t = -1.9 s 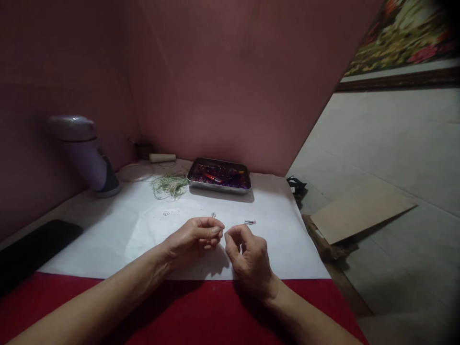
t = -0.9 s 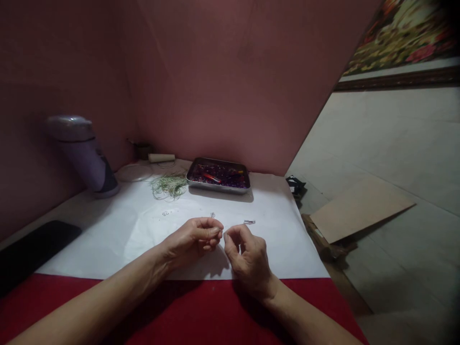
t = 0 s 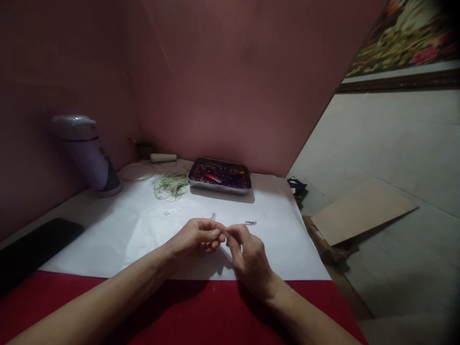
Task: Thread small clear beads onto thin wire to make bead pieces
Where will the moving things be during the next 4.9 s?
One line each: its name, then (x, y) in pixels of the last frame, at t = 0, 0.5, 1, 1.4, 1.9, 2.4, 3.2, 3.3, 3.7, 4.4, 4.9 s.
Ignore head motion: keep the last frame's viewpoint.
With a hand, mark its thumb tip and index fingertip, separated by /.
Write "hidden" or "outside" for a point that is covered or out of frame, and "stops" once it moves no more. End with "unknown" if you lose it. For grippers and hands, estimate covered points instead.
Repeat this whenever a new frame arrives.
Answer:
left hand: (225, 232)/(227, 232) (223, 231)/(220, 239) (227, 226)/(222, 238) (225, 227)/(222, 235) (223, 230)/(222, 235) (224, 230)/(221, 239) (223, 232)/(221, 239) (223, 233)/(222, 240) (196, 201)/(195, 204) (193, 209)/(192, 214) (188, 205)/(191, 208)
right hand: (229, 236)/(226, 235) (226, 236)/(223, 239) (227, 233)/(225, 235) (229, 235)/(224, 231) (229, 237)/(226, 232) (228, 237)/(224, 235) (229, 238)/(225, 239) (229, 237)/(226, 240) (242, 224)/(240, 228) (238, 227)/(238, 232) (237, 228)/(237, 234)

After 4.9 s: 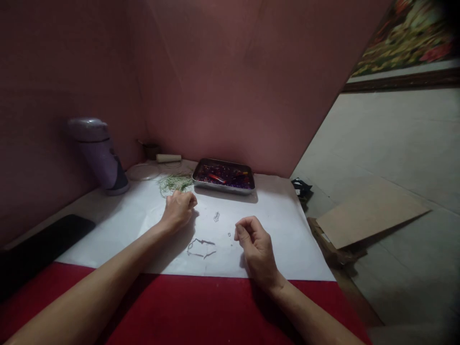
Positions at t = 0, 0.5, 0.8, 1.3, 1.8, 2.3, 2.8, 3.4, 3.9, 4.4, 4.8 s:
thin wire with clear beads: (234, 235) (234, 235) (235, 235) (221, 231) (229, 228) (225, 230) stops
left hand: (192, 204)/(195, 207) (193, 199)/(191, 205) (202, 203)/(197, 209) (226, 226)/(219, 229) (212, 207)/(204, 211) (226, 228)/(223, 233) (226, 229)/(224, 234) (191, 195)/(189, 198) (173, 210)/(174, 210) (195, 204)/(192, 205) (224, 225)/(222, 226)
right hand: (239, 227)/(240, 232) (240, 228)/(239, 233) (240, 226)/(240, 232) (226, 235)/(223, 232) (234, 227)/(237, 237) (229, 233)/(230, 242) (230, 233)/(228, 237) (235, 234)/(233, 240) stops

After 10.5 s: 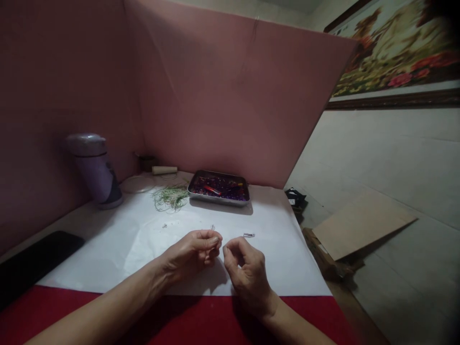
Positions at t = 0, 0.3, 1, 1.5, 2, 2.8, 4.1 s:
thin wire with clear beads: (222, 246) (222, 245) (220, 246) (224, 233) (221, 238) (225, 243) (216, 234)
left hand: (219, 241)/(221, 245) (219, 242)/(221, 245) (222, 245)/(216, 251) (210, 223)/(208, 231) (203, 212)/(198, 220) (223, 240)/(221, 245) (204, 231)/(206, 233)
right hand: (228, 253)/(227, 258) (226, 250)/(225, 257) (225, 251)/(223, 258) (243, 237)/(241, 234) (249, 232)/(247, 227) (232, 242)/(229, 230) (226, 232)/(223, 236)

